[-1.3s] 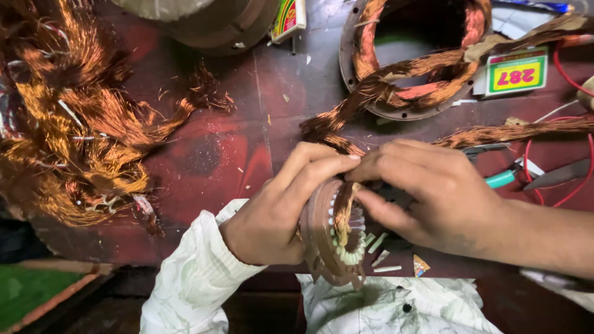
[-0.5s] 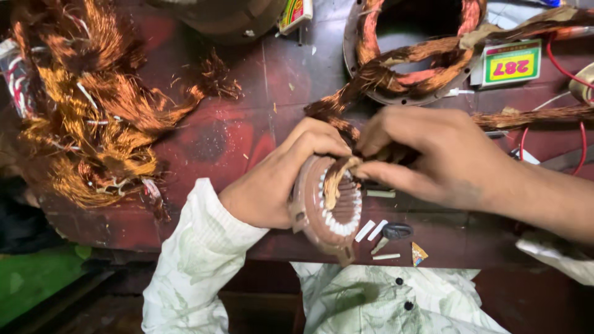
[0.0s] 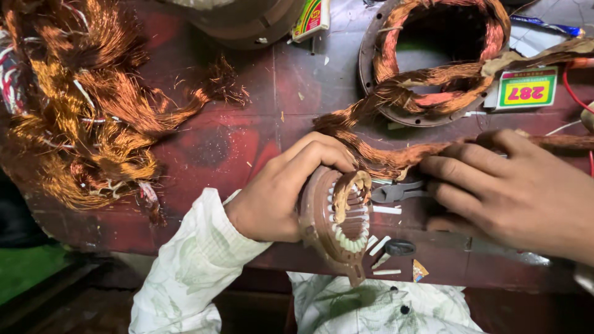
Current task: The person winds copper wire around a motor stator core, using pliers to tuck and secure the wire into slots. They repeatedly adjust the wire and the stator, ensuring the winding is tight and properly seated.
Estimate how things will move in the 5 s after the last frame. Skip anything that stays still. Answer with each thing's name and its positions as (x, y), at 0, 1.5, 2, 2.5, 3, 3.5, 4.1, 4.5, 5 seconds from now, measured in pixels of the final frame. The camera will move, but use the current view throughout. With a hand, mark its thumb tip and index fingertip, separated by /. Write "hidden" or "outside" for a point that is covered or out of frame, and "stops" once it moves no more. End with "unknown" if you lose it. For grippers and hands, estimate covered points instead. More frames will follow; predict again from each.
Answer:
small brown motor stator with white slot liners: (337, 221) (344, 228) (334, 228) (335, 226) (337, 231) (342, 229) (342, 235) stops
left hand: (343, 213)/(346, 165) (344, 224)/(348, 173) (339, 214)/(344, 177) (342, 216)/(345, 176) (344, 211)/(350, 179) (349, 212)/(356, 177) (349, 225)/(354, 183) (346, 219)/(352, 181) (353, 216)/(354, 180)
right hand: (439, 223)/(440, 183) (434, 181)/(428, 149) (432, 190)/(441, 158) (439, 174)/(435, 164) (433, 184)/(448, 164) (433, 193)/(445, 165) (439, 197)/(452, 172) (435, 186)/(447, 167) (431, 185)/(450, 161)

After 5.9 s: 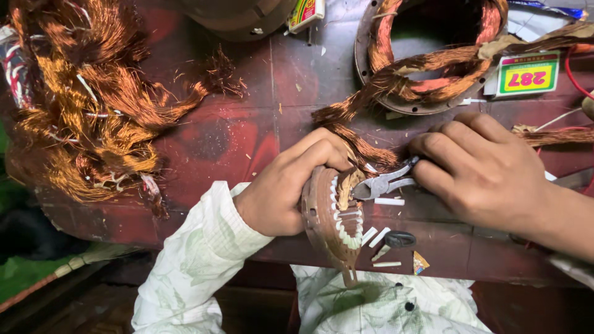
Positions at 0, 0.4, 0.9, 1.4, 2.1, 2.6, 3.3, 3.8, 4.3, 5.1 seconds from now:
small brown motor stator with white slot liners: (333, 219) (334, 216) (332, 214) (332, 213) (334, 212) (333, 217) (344, 231) (354, 230) (355, 233) (348, 237)
cutting pliers with teal and black handles: (404, 178) (409, 180) (413, 180) (415, 184) (423, 197) (422, 202) (428, 205) (430, 197) stops
left hand: (340, 208)/(344, 171) (346, 205)/(345, 167) (346, 205)/(347, 168) (345, 205)/(346, 164) (346, 203)/(346, 163) (347, 207)/(345, 168) (359, 217)/(362, 178) (346, 212)/(365, 172) (346, 216)/(362, 171) (351, 228)/(369, 183)
right hand: (429, 178)/(423, 162) (437, 173)/(438, 168) (439, 171)/(438, 161) (453, 183)/(448, 165) (456, 196)/(473, 174) (448, 209)/(447, 179) (467, 229)/(457, 197) (466, 215)/(460, 192) (468, 204)/(463, 187) (464, 192)/(463, 180)

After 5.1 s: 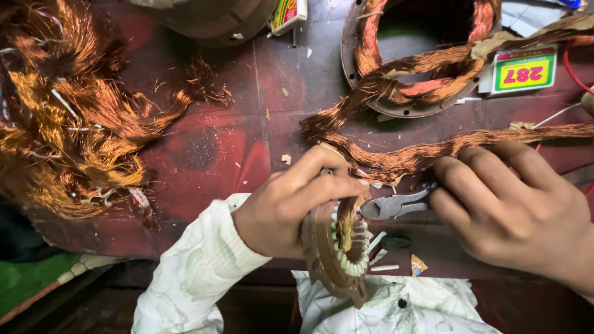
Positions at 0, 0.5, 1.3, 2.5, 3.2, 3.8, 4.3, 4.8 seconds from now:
small brown motor stator with white slot liners: (337, 249) (342, 244) (341, 243) (327, 233) (330, 232) (335, 241) (336, 239) (341, 235)
cutting pliers with teal and black handles: (418, 201) (420, 201) (417, 201) (401, 225) stops
left hand: (340, 237)/(354, 193) (351, 226)/(356, 177) (356, 234)/(358, 180) (344, 214)/(355, 176) (349, 218)/(360, 172) (347, 221)/(365, 190) (342, 213)/(364, 183) (348, 209)/(359, 176)
right hand: (454, 194)/(452, 181) (449, 189)/(457, 183) (447, 183)/(457, 179) (437, 237)/(426, 216) (408, 205)/(363, 184) (405, 193)/(358, 187) (408, 195)/(365, 185) (408, 186)/(376, 183)

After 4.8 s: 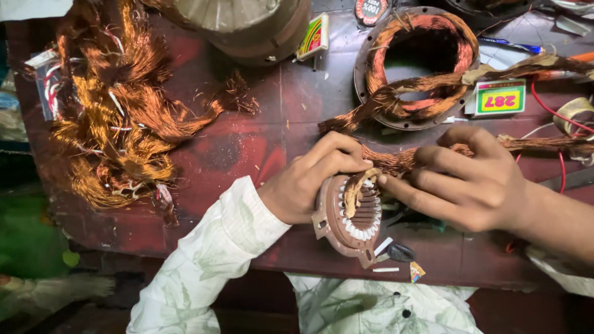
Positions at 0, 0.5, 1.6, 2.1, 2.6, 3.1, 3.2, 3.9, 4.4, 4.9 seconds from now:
small brown motor stator with white slot liners: (349, 215) (349, 211) (353, 209) (351, 210) (353, 205) stops
left hand: (356, 196)/(367, 162) (354, 204)/(368, 159) (358, 191)/(371, 156) (358, 192)/(369, 153) (360, 192)/(364, 152) stops
right hand: (408, 176)/(381, 170) (410, 204)/(381, 183) (397, 188)/(394, 169) (406, 163)/(372, 159) (420, 192)/(379, 165) (399, 200)/(383, 175) (397, 200)/(384, 174) (386, 219)/(379, 178) (407, 213)/(385, 179) (405, 202)/(380, 182)

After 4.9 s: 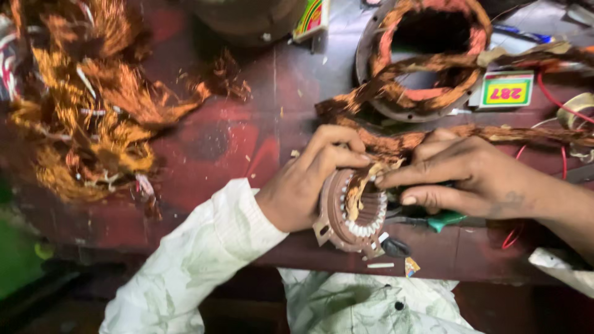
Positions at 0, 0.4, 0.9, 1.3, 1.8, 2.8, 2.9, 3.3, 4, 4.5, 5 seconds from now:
cutting pliers with teal and black handles: (422, 217) (422, 217) (422, 217) (422, 217) (407, 212) (518, 192) (532, 190) (485, 116) (431, 179) (426, 170) (434, 181)
right hand: (405, 205)/(379, 183) (406, 204)/(389, 180) (414, 207)/(380, 180) (407, 208)/(378, 190) (445, 249)/(437, 222) (530, 147)/(528, 142) (494, 171)/(500, 157) (474, 147)/(488, 131) (466, 183)/(454, 166) (447, 179)/(457, 156) (465, 189)/(474, 178)

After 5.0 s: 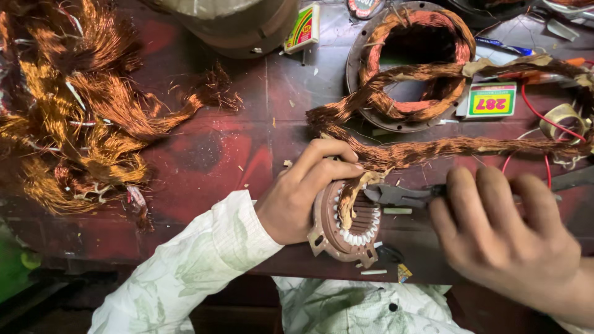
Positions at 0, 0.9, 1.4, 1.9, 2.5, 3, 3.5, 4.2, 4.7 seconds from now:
small brown motor stator with white slot liners: (345, 221) (351, 225) (346, 228) (348, 230) (337, 229) (334, 229) (328, 223) (345, 224) (345, 232)
cutting pliers with teal and black handles: (427, 196) (429, 199) (424, 201) (430, 197) (516, 204) (461, 201) (436, 212) (447, 194) (459, 174)
white insulation strip: hidden hidden hidden hidden (442, 207) (389, 238) (389, 238) (389, 238) hidden
left hand: (349, 202)/(358, 168) (350, 203)/(359, 171) (351, 214)/(353, 172) (349, 215)/(354, 176) (342, 229)/(346, 178) (340, 220)/(350, 181) (341, 222)/(343, 173) (362, 212)/(360, 161) (361, 228)/(367, 183)
right hand: (456, 199)/(464, 188) (454, 201)/(456, 190) (447, 191)/(452, 178) (449, 187)/(459, 177) (473, 197)/(463, 187) (483, 194)/(474, 192) (465, 203)/(453, 189) (383, 220)/(388, 185) (379, 232)/(369, 214)

